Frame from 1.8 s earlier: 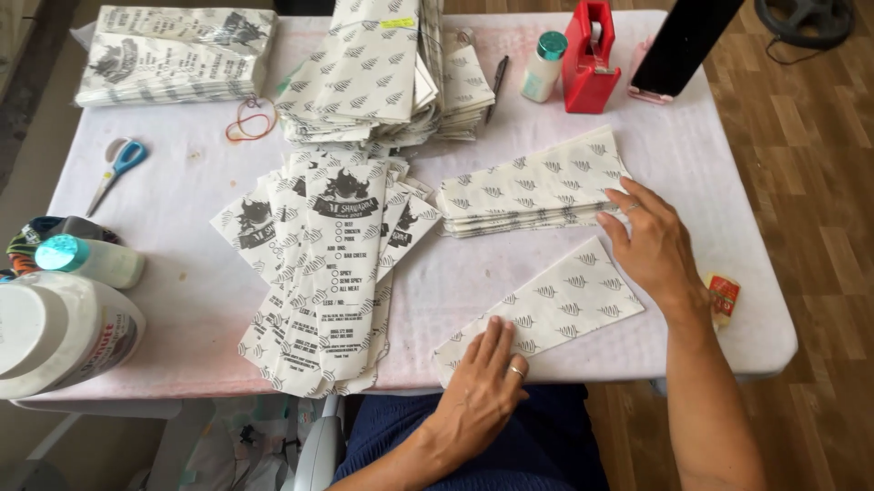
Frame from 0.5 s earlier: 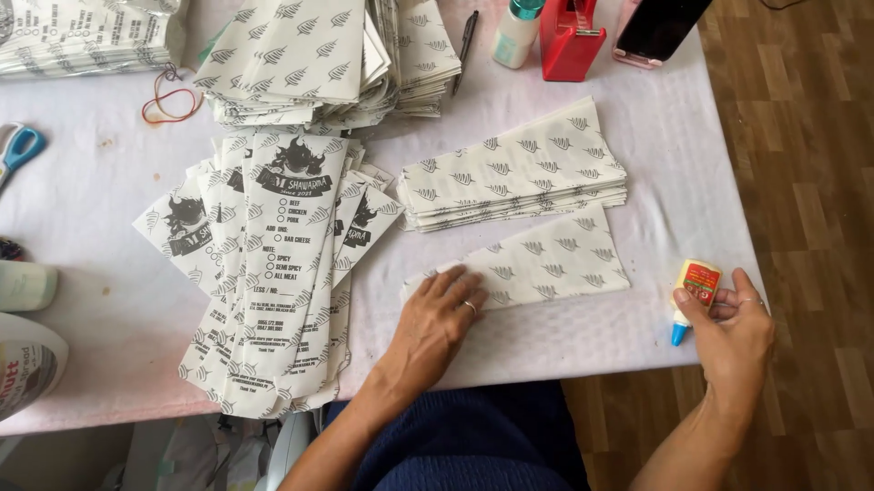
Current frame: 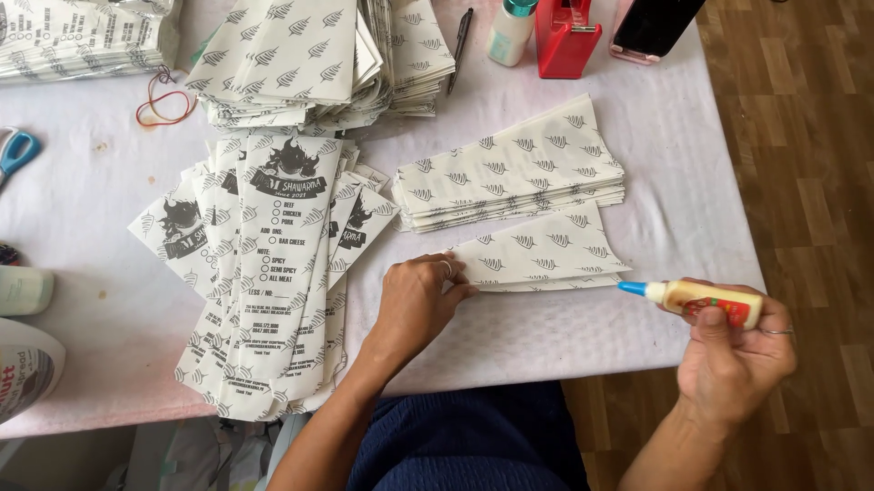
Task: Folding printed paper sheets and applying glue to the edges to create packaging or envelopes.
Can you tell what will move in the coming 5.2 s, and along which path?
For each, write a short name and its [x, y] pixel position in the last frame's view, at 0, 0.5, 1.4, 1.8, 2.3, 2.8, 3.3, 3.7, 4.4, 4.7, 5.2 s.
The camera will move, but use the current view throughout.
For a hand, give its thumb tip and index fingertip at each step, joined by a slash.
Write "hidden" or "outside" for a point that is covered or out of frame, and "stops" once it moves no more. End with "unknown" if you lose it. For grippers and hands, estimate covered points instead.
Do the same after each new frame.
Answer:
small glue bottle with blue tip: [699, 300] [594, 287] [666, 293] [525, 296] [520, 286] [596, 288] [684, 291] stops
folded printed paper sleeve: [519, 255] [520, 257] [523, 259] [519, 257] [514, 256] [508, 266] [503, 260] stops
left hand: [472, 289]/[462, 290] [456, 273]/[461, 272] [458, 265]/[460, 269] [449, 260]/[455, 258] [454, 275]/[461, 270] [450, 296]/[461, 290] [454, 292]/[457, 297] [452, 295]/[466, 285] [483, 307]/[485, 290] [526, 269]/[519, 231] [421, 281]/[395, 250]
right hand: [709, 307]/[726, 306] [591, 289]/[611, 277] [667, 289]/[687, 293] [525, 296]/[540, 285] [534, 284]/[547, 265] [639, 273]/[636, 270] [570, 286]/[565, 286] [576, 294]/[550, 283] [527, 283]/[562, 219] [527, 286]/[561, 217] [519, 288]/[585, 213]

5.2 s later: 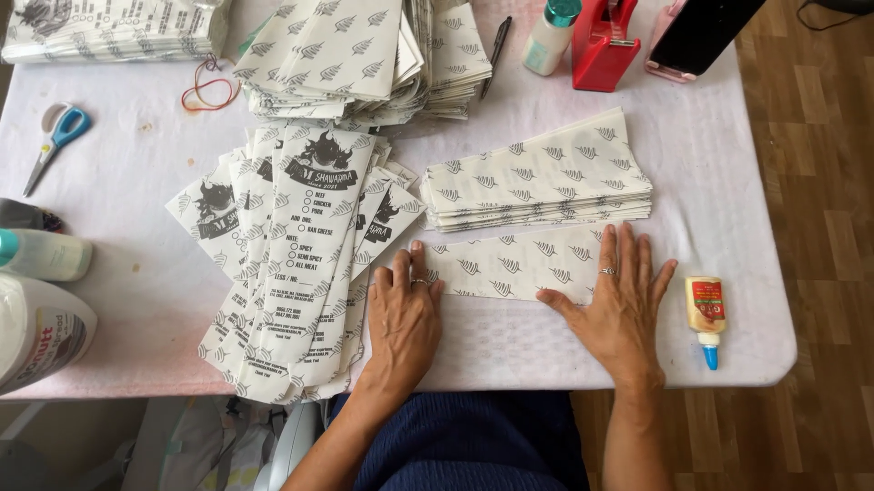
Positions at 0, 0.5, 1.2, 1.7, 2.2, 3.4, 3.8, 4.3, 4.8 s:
small glue bottle with blue tip: [705, 314] [705, 314] [705, 314] [705, 314] [705, 314] [676, 300] [698, 302] [513, 288] [696, 297]
folded printed paper sleeve: [522, 266] [527, 265] [525, 296] [404, 267] [325, 253] stops
folded printed paper sleeve: [539, 166] [539, 166] [539, 166] [549, 171] [538, 261] [541, 255] [541, 255] [543, 250] [536, 261]
left hand: [440, 282]/[416, 250] [440, 283]/[419, 254] [528, 397]/[508, 298] [373, 296]/[356, 257] [461, 291]/[461, 268] [468, 259]/[465, 259] [467, 255]/[461, 262] [463, 244]/[465, 244] [473, 305]/[490, 272]
right hand: [537, 296]/[609, 228] [604, 255]/[643, 224] [614, 317]/[658, 278] [588, 218]/[556, 177] [639, 289]/[645, 267] [674, 295]/[698, 296] [700, 297]/[721, 304] [510, 285]/[525, 283] [705, 286]/[729, 278]

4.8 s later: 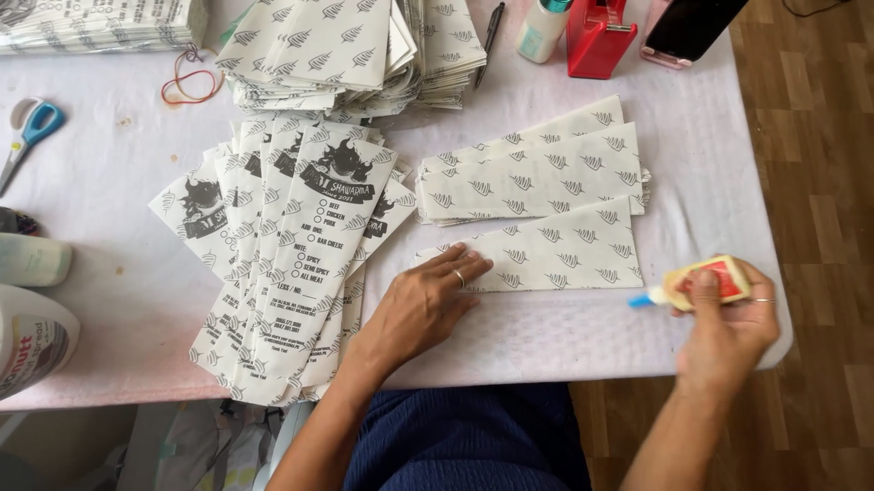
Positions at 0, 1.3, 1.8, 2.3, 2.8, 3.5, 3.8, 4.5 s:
small glue bottle with blue tip: [696, 285] [729, 282] stops
folded printed paper sleeve: [538, 254] [536, 257] [540, 256] [534, 254] [532, 256] [534, 275] [528, 343] [311, 247]
folded printed paper sleeve: [535, 179] [535, 179] [535, 179] [535, 179] [535, 179] [535, 179] [547, 169] [534, 257]
left hand: [475, 299]/[491, 266] [486, 303]/[503, 287] [519, 264]/[510, 273] [507, 259]/[519, 229] [424, 288]/[420, 250] [534, 395]/[519, 292] [483, 369]/[493, 332] [466, 303]/[467, 282]
right hand: [705, 274]/[729, 265] [554, 314]/[549, 289] [523, 275]/[529, 276] [579, 246]/[571, 215] [566, 264]/[618, 203] [671, 279]/[651, 227] [620, 218]/[619, 185] [584, 302]/[586, 271]

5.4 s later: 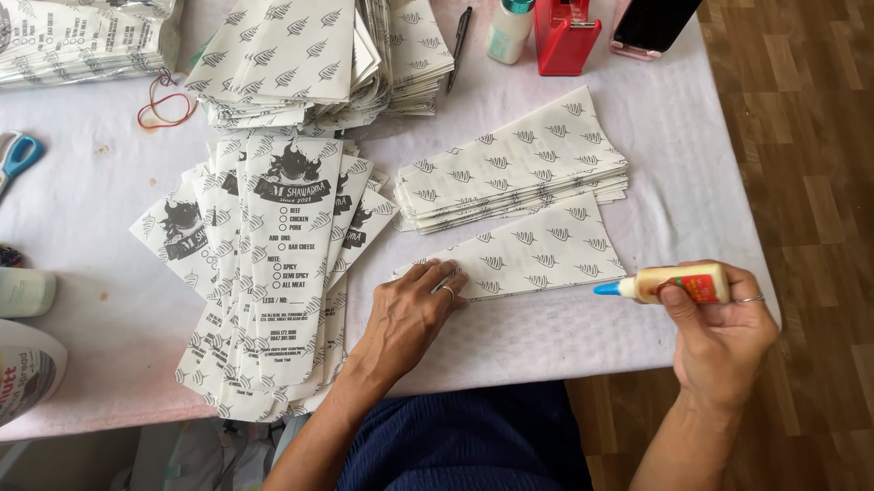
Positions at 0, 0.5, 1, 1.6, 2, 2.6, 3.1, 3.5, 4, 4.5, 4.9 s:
small glue bottle with blue tip: [672, 285] [568, 284] [685, 276] [480, 288] [609, 264] [680, 271] stops
left hand: [460, 296]/[463, 277] [446, 271]/[446, 276] [447, 265]/[437, 271] [443, 239]/[432, 250] [454, 302]/[458, 274] [446, 300]/[452, 298] [445, 298]/[453, 294] [480, 305]/[480, 295] [485, 269]/[493, 231] [415, 290]/[412, 253] [516, 265]/[507, 226]
right hand: [669, 288]/[699, 273] [552, 287]/[576, 276] [681, 272]/[706, 277] [472, 292]/[499, 302] [619, 252]/[657, 232] [568, 283]/[562, 282] [567, 278]/[563, 276] [540, 284]/[547, 285] [509, 278]/[508, 226] [545, 261]/[584, 196] [538, 268]/[584, 197]

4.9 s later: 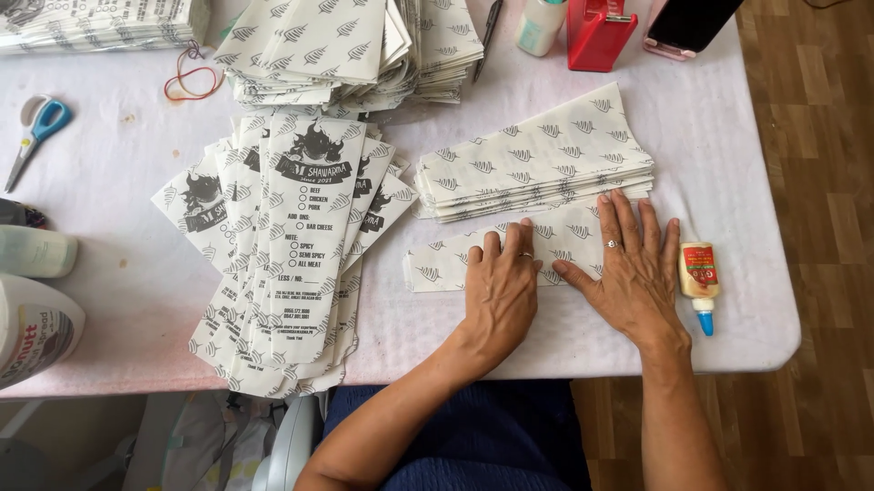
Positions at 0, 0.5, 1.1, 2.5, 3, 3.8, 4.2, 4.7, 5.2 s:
small glue bottle with blue tip: [699, 280] [699, 280] [699, 280] [699, 280] [699, 280] [716, 292] [624, 279] [703, 284] [552, 275]
folded printed paper sleeve: [527, 254] [520, 253] [519, 253] [191, 168] [254, 205] [272, 237] stops
folded printed paper sleeve: [537, 150] [537, 150] [537, 150] [528, 145] [530, 211] [537, 242] [541, 238] [543, 243] [541, 230]
left hand: [530, 264]/[524, 224] [402, 300]/[390, 246] [496, 291]/[473, 280] [200, 252]/[175, 244] [263, 299]/[265, 211] [489, 278]/[490, 256] [477, 251]/[474, 253] [478, 247]/[474, 250] [473, 234]/[473, 238]
right hand: [553, 268]/[605, 200] [556, 265]/[622, 194] [579, 193]/[544, 155] [536, 191]/[553, 158] [575, 232]/[553, 216] [710, 287]/[728, 289] [619, 286]/[647, 273] [713, 282]/[742, 282] [541, 275]/[565, 270]

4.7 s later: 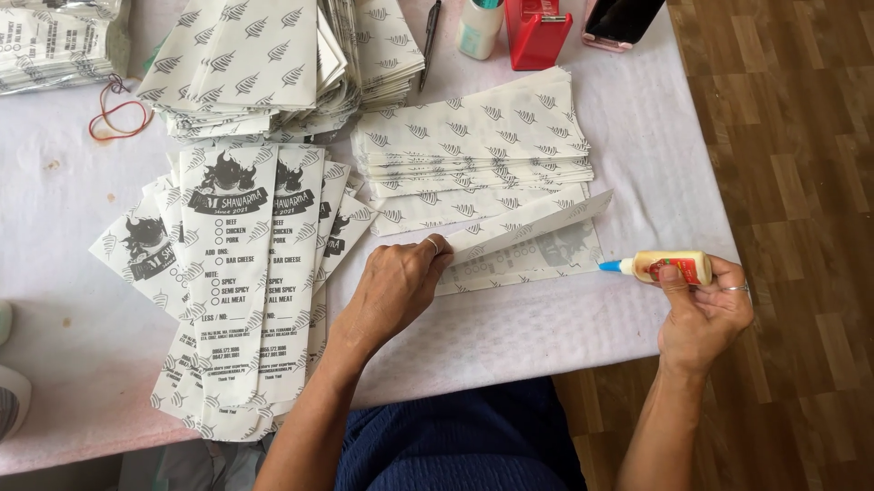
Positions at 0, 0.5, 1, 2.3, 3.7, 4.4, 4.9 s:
small glue bottle with blue tip: [662, 267] [517, 280] [574, 253] [668, 261] [668, 261] [668, 261] [677, 268]
folded printed paper sleeve: [505, 248] [506, 234] [507, 242] [499, 252] [487, 356] [261, 264] [260, 272]
folded printed paper sleeve: [475, 125] [475, 125] [475, 125] [475, 125] [474, 120] [494, 250] [498, 248]
left hand: [443, 257]/[441, 260] [437, 245]/[438, 248] [450, 272]/[450, 268] [436, 320]/[452, 288] [452, 383]/[454, 371] [291, 276]/[282, 251] [449, 284]/[448, 264]
right hand: [672, 263]/[699, 260] [508, 278]/[531, 270] [589, 248]/[613, 236] [522, 328]/[522, 271] [539, 177]/[527, 139] [633, 271]/[612, 242] [682, 279]/[702, 263]

